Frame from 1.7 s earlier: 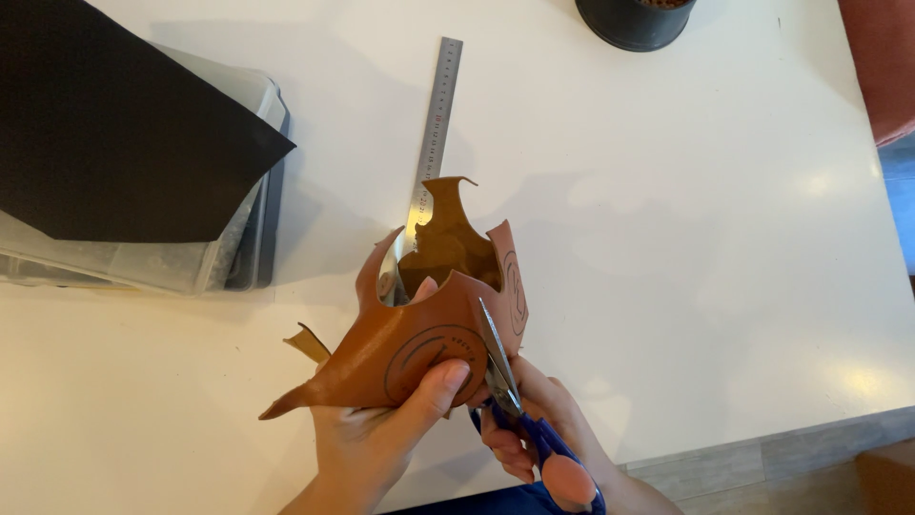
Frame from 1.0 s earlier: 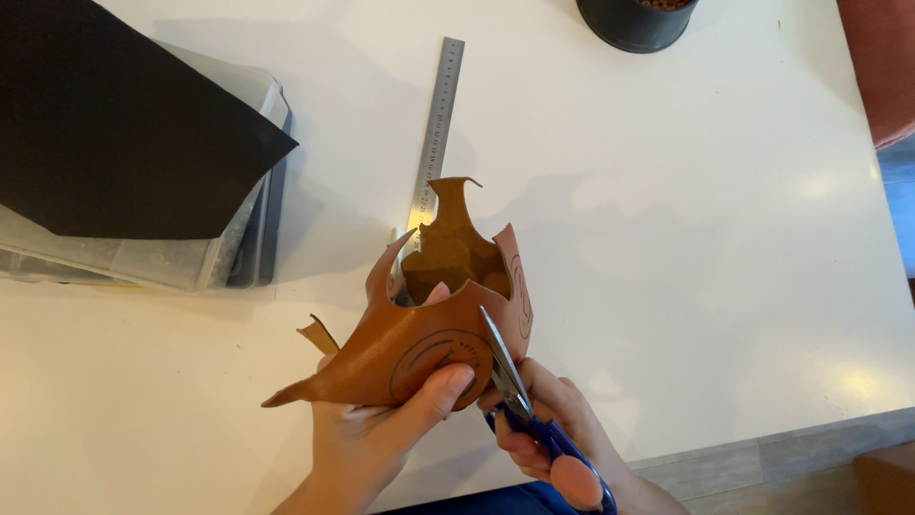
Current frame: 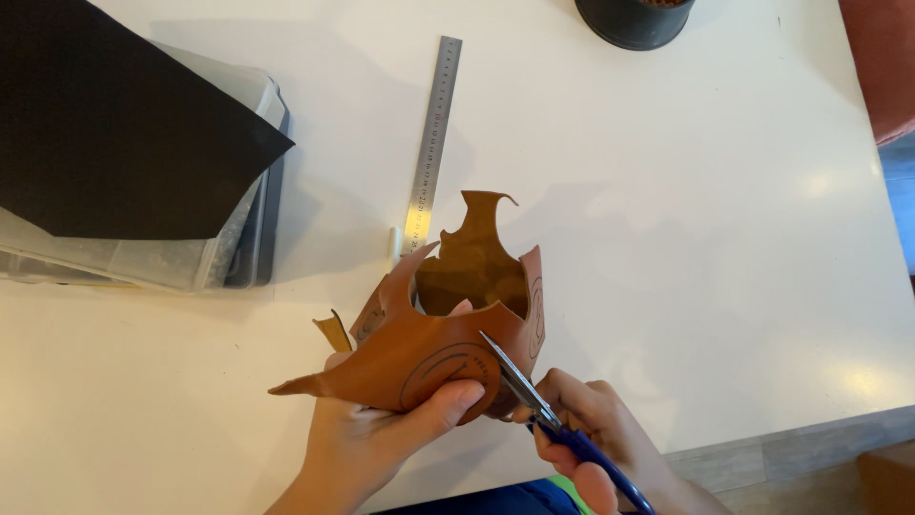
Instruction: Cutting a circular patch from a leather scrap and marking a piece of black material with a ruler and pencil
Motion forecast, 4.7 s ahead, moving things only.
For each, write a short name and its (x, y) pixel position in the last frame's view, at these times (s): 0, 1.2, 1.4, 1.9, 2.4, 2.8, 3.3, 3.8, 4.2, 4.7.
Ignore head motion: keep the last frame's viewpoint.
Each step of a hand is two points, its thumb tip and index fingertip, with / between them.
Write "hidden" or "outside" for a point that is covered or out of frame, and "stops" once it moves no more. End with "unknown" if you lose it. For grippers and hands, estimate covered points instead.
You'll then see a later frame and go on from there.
blue-handled scissors: (555, 426) (592, 447) (592, 450) (575, 450) (577, 449) (582, 449) (591, 451) (595, 456) (598, 459) (600, 462)
brown leather scrap: (443, 326) (455, 336) (455, 341) (464, 343) (465, 345) (468, 345) (468, 343) (474, 350) stops
round stamped leather patch: (450, 383) (465, 411) (461, 417) (475, 418) (481, 422) (485, 422) (485, 428) (486, 435) (481, 438) (480, 441)
left hand: (476, 383)/(441, 280) (483, 417)/(491, 382) (482, 422)/(487, 384) (503, 437)/(509, 331) (508, 437)/(514, 333) (509, 438)/(521, 336) (510, 442)/(519, 338) (511, 454)/(531, 354) (503, 460)/(526, 364) (503, 461)/(541, 365)
right hand: (602, 467)/(525, 428) (625, 473)/(566, 448) (621, 471)/(562, 454) (600, 478)/(535, 440) (554, 426)/(549, 442) (559, 433)/(548, 435) (623, 469)/(555, 444) (641, 480)/(561, 454) (638, 484)/(572, 461) (629, 484)/(581, 470)

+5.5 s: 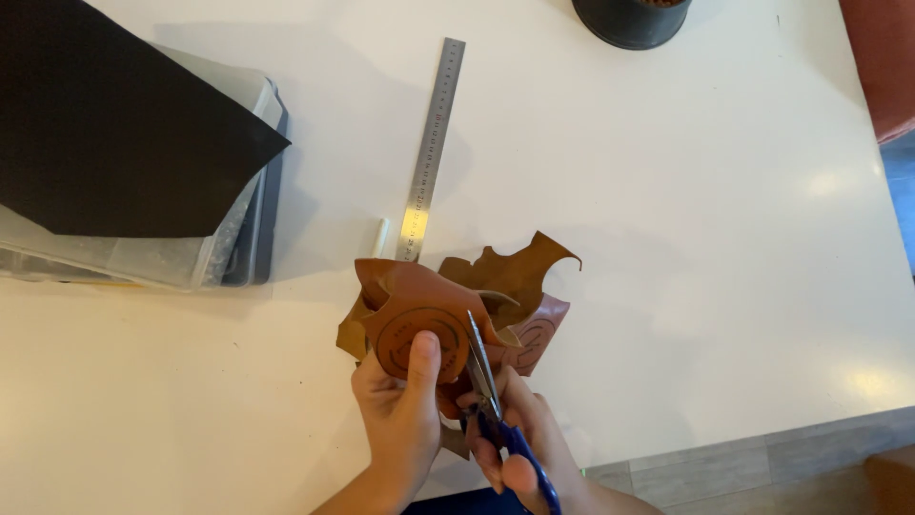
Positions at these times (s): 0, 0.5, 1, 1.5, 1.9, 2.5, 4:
blue-handled scissors: (496, 422) (516, 428) (519, 429) (519, 429) (524, 431) (535, 439) (555, 450)
brown leather scrap: (465, 308) (461, 316) (466, 316) (465, 320) (468, 320) (472, 325) (473, 327)
round stamped leather patch: (422, 345) (430, 381) (436, 384) (439, 391) (447, 399) (455, 406) (452, 422)
left hand: (425, 339)/(431, 370) (456, 367)/(454, 340) (461, 371)/(449, 309) (463, 374)/(448, 311) (472, 387)/(441, 298) (480, 398)/(453, 303) (482, 416)/(494, 324)
right hand: (527, 461)/(471, 411) (576, 458)/(473, 428) (561, 462)/(472, 408) (565, 465)/(486, 428) (540, 445)/(477, 393) (516, 399)/(515, 438) (551, 382)/(524, 450)

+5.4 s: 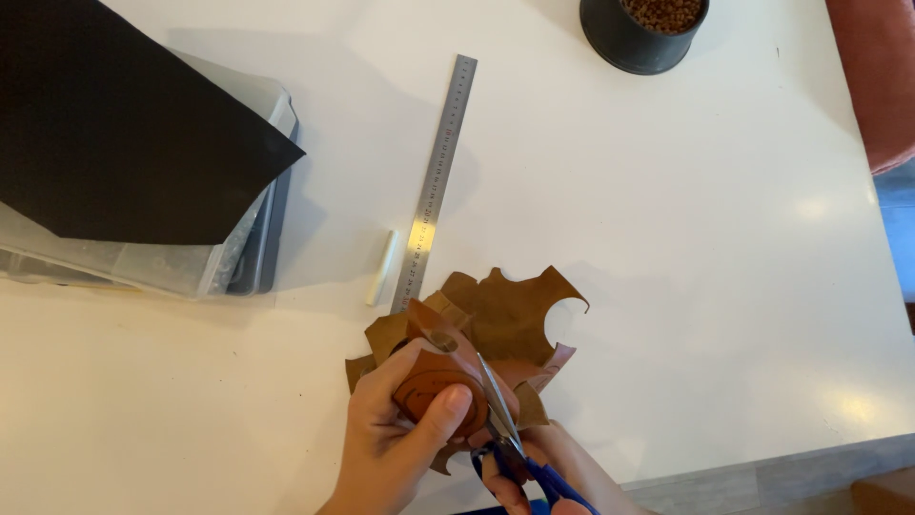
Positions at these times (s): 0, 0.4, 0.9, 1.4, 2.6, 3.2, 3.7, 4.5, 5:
blue-handled scissors: (515, 452) (513, 453) (516, 460) (525, 463) (530, 470) (620, 465) (822, 464) (545, 370) (515, 367)
brown leather scrap: (479, 346) (478, 350) (476, 352) (477, 353) (475, 346) (475, 358) (474, 357) (388, 306) (382, 302)
round stamped leather patch: (442, 396) (438, 406) (436, 418) (440, 435) (419, 393) (446, 419) (380, 414) (399, 326) (410, 347)
left hand: (465, 385)/(478, 388) (456, 389)/(477, 394) (454, 403)/(477, 402) (463, 411)/(489, 413) (435, 374)/(466, 385) (467, 391)/(506, 397) (400, 371)/(420, 333) (414, 317)/(414, 311) (423, 332)/(423, 336)
right hand: (499, 412)/(512, 485) (574, 474)/(502, 492) (531, 442)/(509, 489) (516, 435)/(515, 469) (519, 468)/(487, 463) (665, 485)/(602, 485) (801, 475)/(742, 469) (561, 384)/(561, 385) (533, 381)/(511, 382)

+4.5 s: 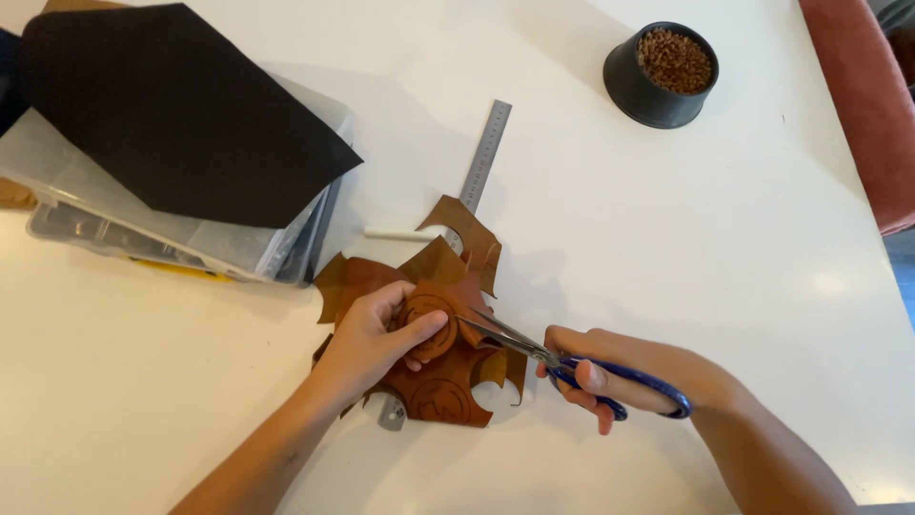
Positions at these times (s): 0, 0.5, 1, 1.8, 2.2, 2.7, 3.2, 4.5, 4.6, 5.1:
blue-handled scissors: (565, 365) (536, 360) (517, 360) (516, 371) (520, 376) (526, 383) (528, 388) (503, 381) (501, 379) (508, 383)
round stamped leather patch: (426, 323) (434, 344) (434, 369) (440, 385) (440, 393) (435, 403) (429, 404) (421, 359) stops
left hand: (442, 314)/(440, 312) (448, 330)/(448, 336) (454, 350)/(453, 369) (442, 352)/(398, 385) (446, 363)/(402, 391) (447, 376)/(402, 397) (444, 379)/(396, 401) (443, 345)/(439, 361) (444, 345)/(437, 365) (448, 348)/(438, 370)
right hand: (581, 370)/(578, 386) (555, 363)/(530, 382) (548, 376)/(494, 385) (548, 382)/(498, 396) (556, 388)/(506, 399) (550, 386)/(513, 406) (560, 404)/(524, 408) (531, 401)/(483, 399) (529, 400)/(500, 403) (532, 397)/(491, 408)

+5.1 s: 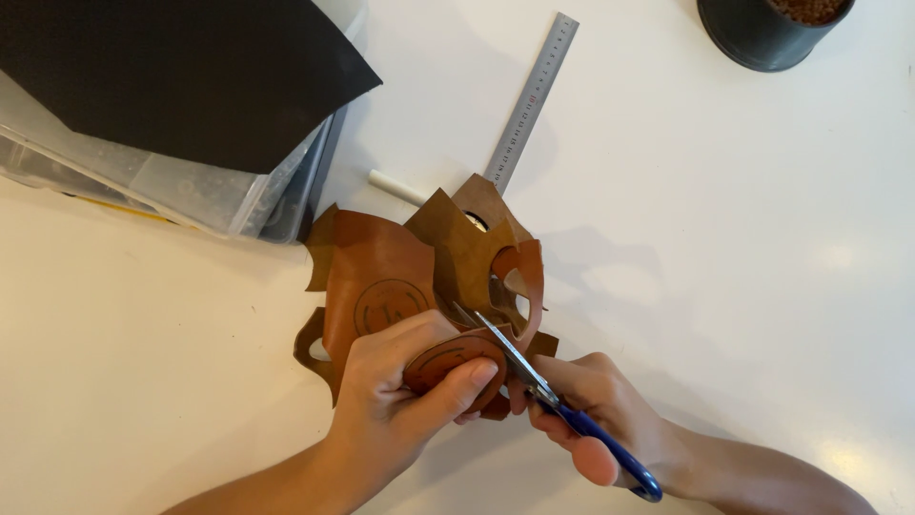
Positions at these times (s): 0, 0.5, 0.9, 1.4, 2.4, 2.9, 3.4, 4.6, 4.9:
blue-handled scissors: (556, 403) (564, 400) (557, 400) (559, 406) (571, 405) (567, 404) (572, 403) (584, 408) (583, 406)
round stamped leather patch: (456, 372) (455, 373) (455, 373) (455, 380) (456, 384) (457, 389) stops
left hand: (488, 362)/(469, 383) (487, 364)/(478, 379) (489, 362)/(473, 385) (490, 365)/(478, 390) (494, 374)/(490, 394) (497, 382)/(498, 389) (496, 387)/(495, 394) (491, 399)/(462, 425) (491, 397)/(459, 427)
right hand: (607, 452)/(523, 416) (614, 447)/(534, 420) (619, 459)/(512, 412) (607, 459)/(528, 417) (570, 412)/(536, 417) (621, 455)/(535, 414) (626, 450)/(549, 417) (623, 466)/(564, 416) (622, 471)/(559, 412)

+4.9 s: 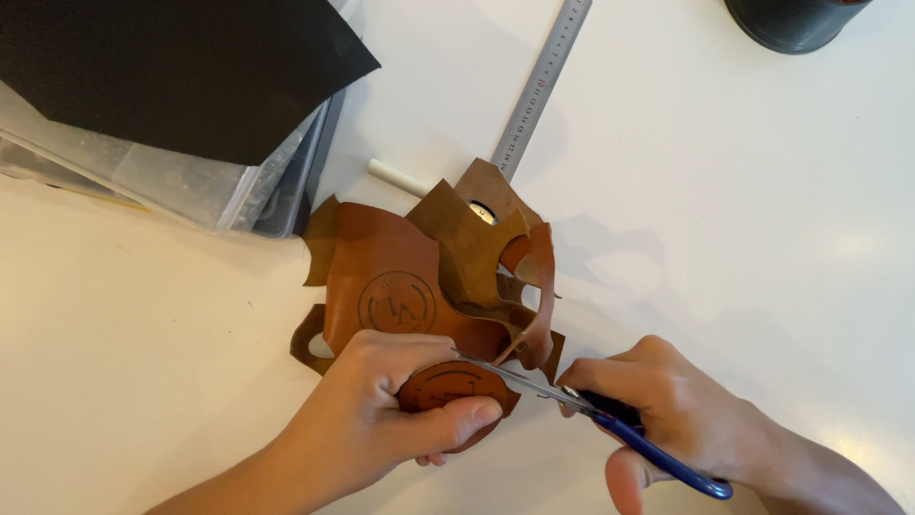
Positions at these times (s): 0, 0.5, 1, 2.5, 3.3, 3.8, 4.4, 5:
blue-handled scissors: (592, 412) (585, 406) (583, 401) (667, 239) (668, 206) stops
round stamped leather patch: (457, 402) (460, 397) (459, 392) (476, 372) (499, 405) outside outside (351, 499)
left hand: (496, 403)/(461, 434) (498, 400)/(465, 424) (495, 395)/(482, 415) (491, 361)/(497, 368) (532, 419)/(539, 368) (391, 510)/(388, 461) outside/(314, 491) (380, 511)/(374, 452)
right hand: (634, 485)/(566, 415) (638, 474)/(565, 415) (628, 467)/(564, 407) (616, 273)/(672, 217) (517, 449)/(548, 424) outside outside outside

